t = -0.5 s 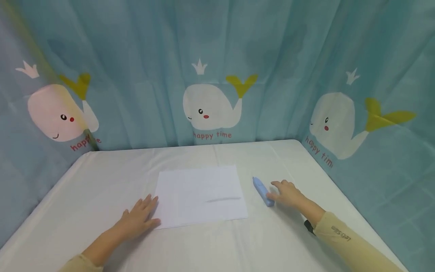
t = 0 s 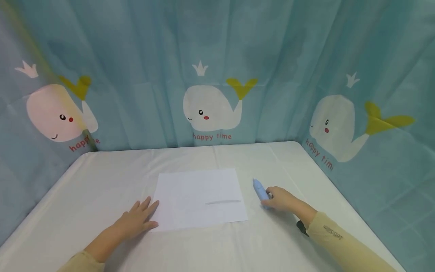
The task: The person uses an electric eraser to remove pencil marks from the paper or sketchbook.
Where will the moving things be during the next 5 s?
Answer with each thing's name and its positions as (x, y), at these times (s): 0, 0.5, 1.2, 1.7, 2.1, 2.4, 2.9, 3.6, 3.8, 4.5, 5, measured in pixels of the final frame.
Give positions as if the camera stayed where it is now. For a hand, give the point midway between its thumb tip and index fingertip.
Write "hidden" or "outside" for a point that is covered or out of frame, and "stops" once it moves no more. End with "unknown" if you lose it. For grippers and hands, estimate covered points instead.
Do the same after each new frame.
light blue electric eraser: (262, 193) (260, 191) (261, 179) (256, 180) (255, 184) (254, 186) (258, 187) stops
left hand: (152, 215) (153, 216) (152, 215) (161, 208) (168, 209) stops
right hand: (261, 200) (264, 195) (266, 171) (251, 176) (249, 184) (245, 186) (246, 194) stops

